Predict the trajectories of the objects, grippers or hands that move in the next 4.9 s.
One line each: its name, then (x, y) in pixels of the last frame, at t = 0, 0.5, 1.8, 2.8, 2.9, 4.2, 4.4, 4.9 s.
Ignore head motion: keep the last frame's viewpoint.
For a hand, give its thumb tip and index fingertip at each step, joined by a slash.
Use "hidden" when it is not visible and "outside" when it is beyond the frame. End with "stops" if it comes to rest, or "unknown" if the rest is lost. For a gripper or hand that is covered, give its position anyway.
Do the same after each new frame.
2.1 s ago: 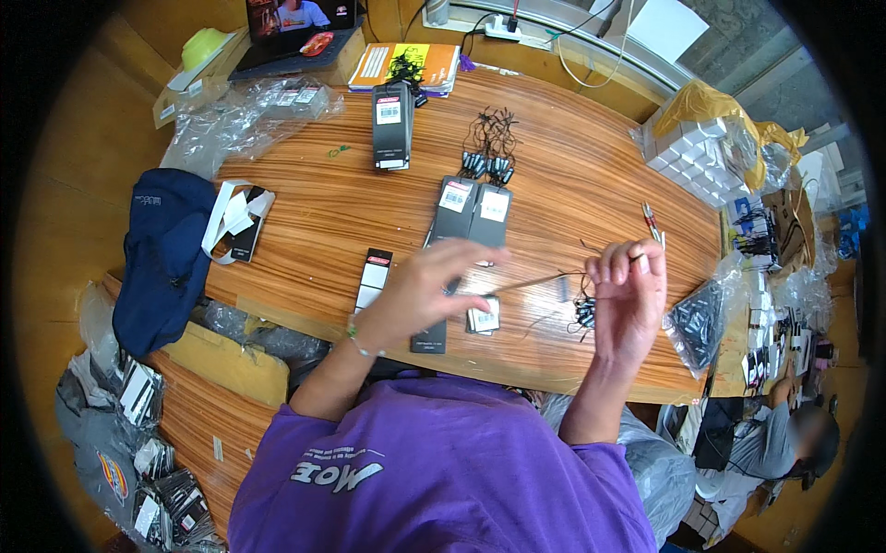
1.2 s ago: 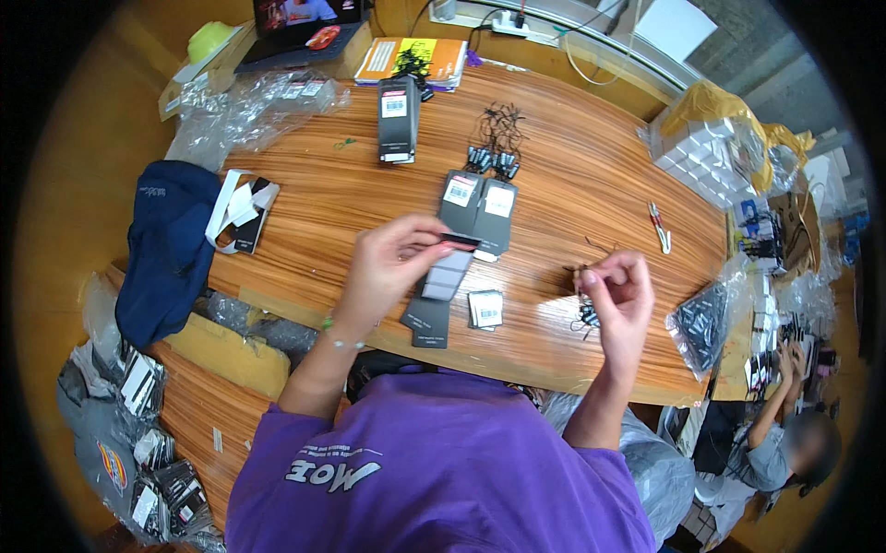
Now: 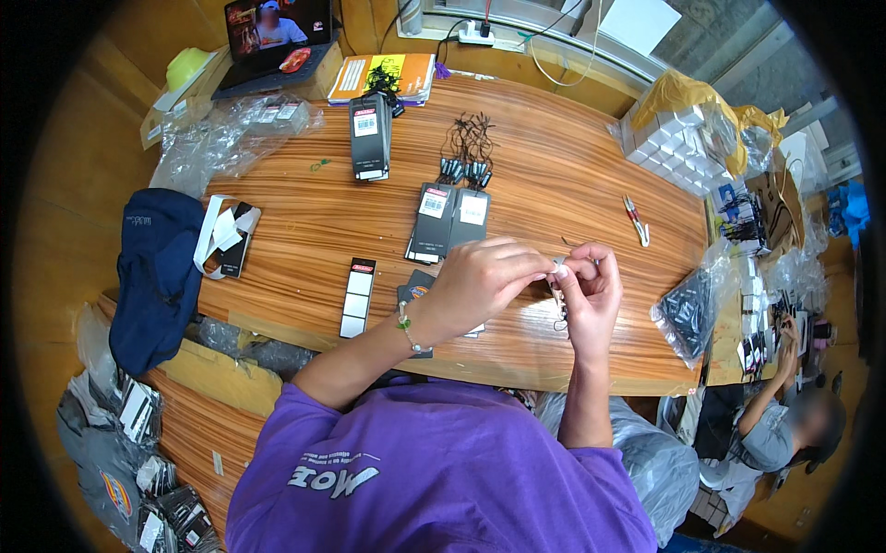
black hang tag with barcode label and cord: (545, 289) (544, 296) (522, 291) (531, 296) (531, 298) (431, 218) stops
narrow white-panelled tag: (551, 264) (507, 236) hidden hidden hidden hidden hidden hidden
black hang tag with logo: (415, 290) (415, 290) (415, 290) (415, 290) (415, 290) (415, 290) (415, 290) (401, 316)
left hand: (539, 279)/(546, 267) (531, 285)/(543, 277) (532, 260)/(535, 249) (536, 280)/(542, 282) (537, 279)/(542, 281) (438, 205)/(438, 179) (433, 208)/(427, 178) (418, 305)/(420, 268)
right hand: (559, 265)/(572, 249) (581, 252)/(575, 251) (554, 271)/(565, 253) (542, 288)/(546, 279) (540, 287)/(542, 279) (483, 66)/(477, 78) (467, 79)/(461, 92) (469, 108)/(470, 118)

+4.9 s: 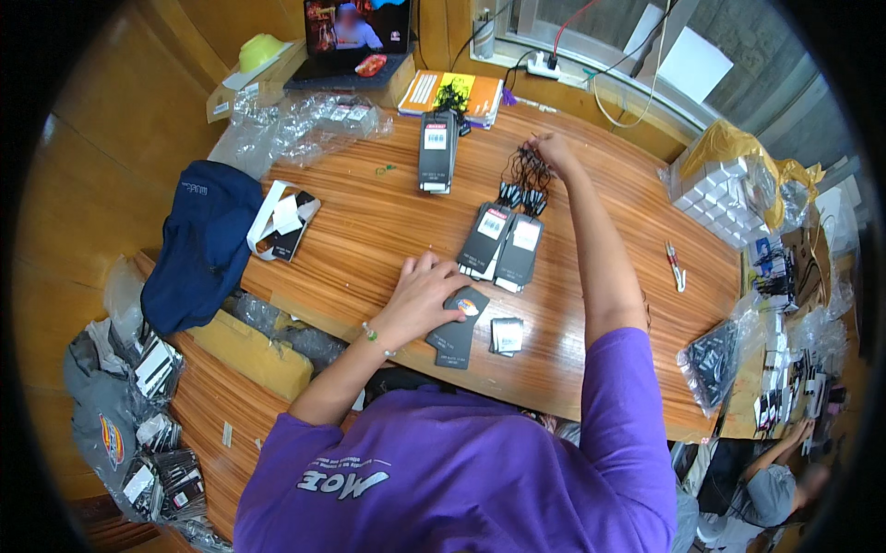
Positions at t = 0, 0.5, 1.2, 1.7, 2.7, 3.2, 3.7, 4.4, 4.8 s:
black hang tag with logo: (458, 318) (460, 311) (467, 318) (509, 315) (570, 330) (557, 331) (572, 305) (588, 292) (588, 289)
small barcode tag: (507, 335) (507, 335) (520, 329) (498, 314) (570, 331) (558, 332) (569, 306) (576, 295) hidden
black cord with plastic seal: hidden hidden hidden hidden (586, 317) (575, 313) (620, 315) hidden hidden
left hand: (461, 317)/(469, 282) (463, 326)/(473, 283) (463, 315)/(470, 290) (484, 317)/(490, 290) (564, 331)/(569, 324) (550, 329)/(556, 322) (555, 309)/(561, 297) (560, 297)/(564, 284) (562, 299)/(567, 290)
right hand: (529, 137)/(529, 146) (510, 323)/(514, 300) (518, 330)/(524, 321) (578, 301)/(583, 291) (616, 315)/(611, 305) (655, 315)/(663, 289) (655, 311)/(651, 306) (579, 312)/(586, 314) (581, 306)/(585, 308)

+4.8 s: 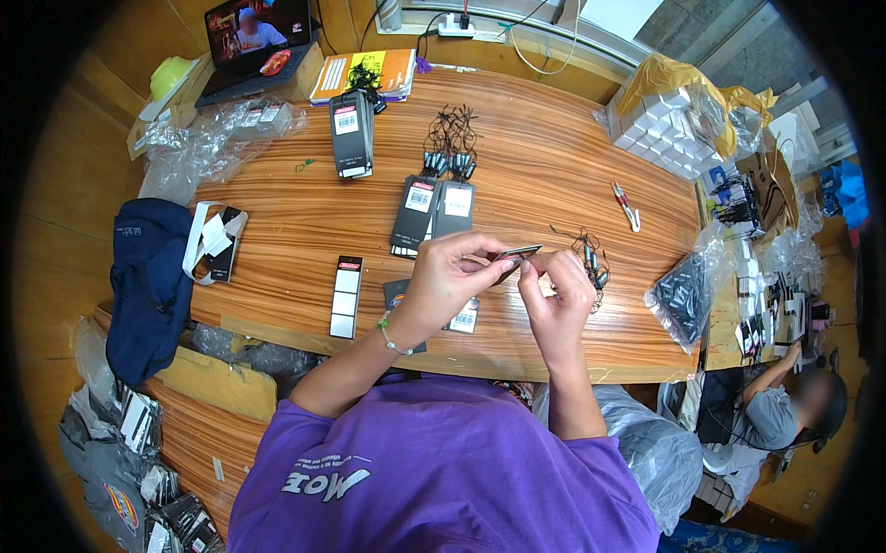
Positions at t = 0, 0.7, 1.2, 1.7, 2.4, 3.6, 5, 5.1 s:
black hang tag with logo: (512, 254) (521, 250) (509, 242) (566, 289) (555, 276) (537, 287) (540, 244) (529, 256)
black cord with plastic seal: hidden hidden (529, 283) hidden hidden hidden (559, 238) (555, 237)
narrow white-panelled tag: (346, 296) (346, 296) (346, 296) (346, 296) (364, 279) (552, 241) (528, 268) (526, 269)
left hand: (505, 264)/(509, 253) (510, 269)/(519, 254) (518, 277)/(527, 267) (384, 263)/(380, 227) (368, 262)/(367, 238) (542, 251)/(545, 240) (544, 253)/(543, 229) (538, 247)/(538, 231)
right hand: (527, 268)/(532, 269) (539, 252)/(547, 242) (573, 244)/(568, 250) (612, 238)/(609, 228) (583, 243)/(594, 228) (556, 244)/(569, 238) (612, 217)/(607, 210) (618, 218)/(612, 212)

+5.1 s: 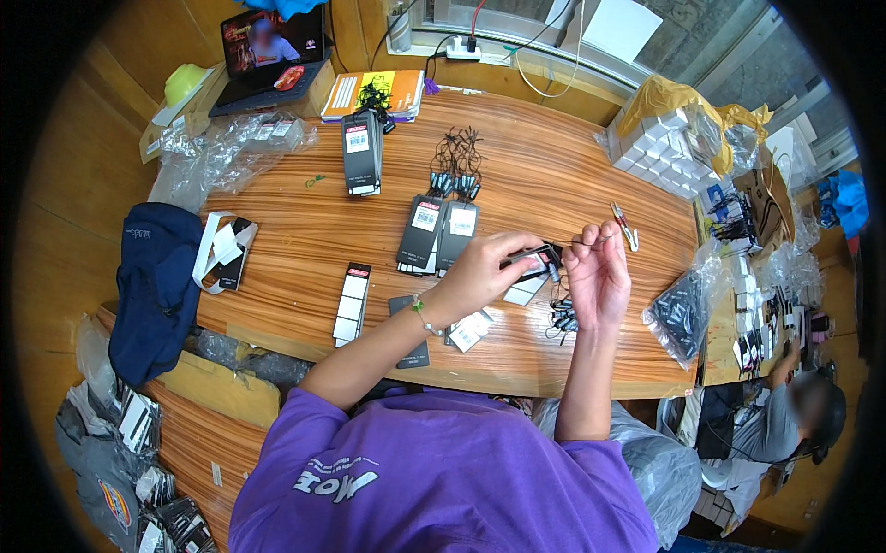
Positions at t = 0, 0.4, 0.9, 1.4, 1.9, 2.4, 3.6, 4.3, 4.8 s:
black hang tag with logo: (529, 274) (532, 263) (543, 283) (536, 277) (524, 284) (517, 305) (504, 284) (459, 242) (457, 237)
small barcode tag: hidden (527, 265) (528, 271) (529, 277) (529, 283) (525, 301) (512, 271) (463, 225) (461, 217)
black cord with plastic seal: (554, 256) (538, 267) (540, 257) (542, 259) (544, 268) (552, 280) (541, 233) (492, 174) (469, 177)
left hand: (538, 266)/(538, 250) (546, 274)/(536, 259) (539, 268)/(536, 253) (537, 271)/(539, 254) (536, 273)/(538, 259) (543, 282)/(546, 271) (514, 269)/(523, 239) (462, 223)/(462, 205) (453, 227)/(447, 201)
right hand: (614, 238)/(609, 231) (630, 243)/(624, 236) (565, 262)/(575, 245) (560, 263)/(574, 251) (554, 269)/(568, 255) (558, 276)/(563, 262) (572, 201)/(554, 207) (540, 88)/(529, 100) (470, 99)/(462, 113)

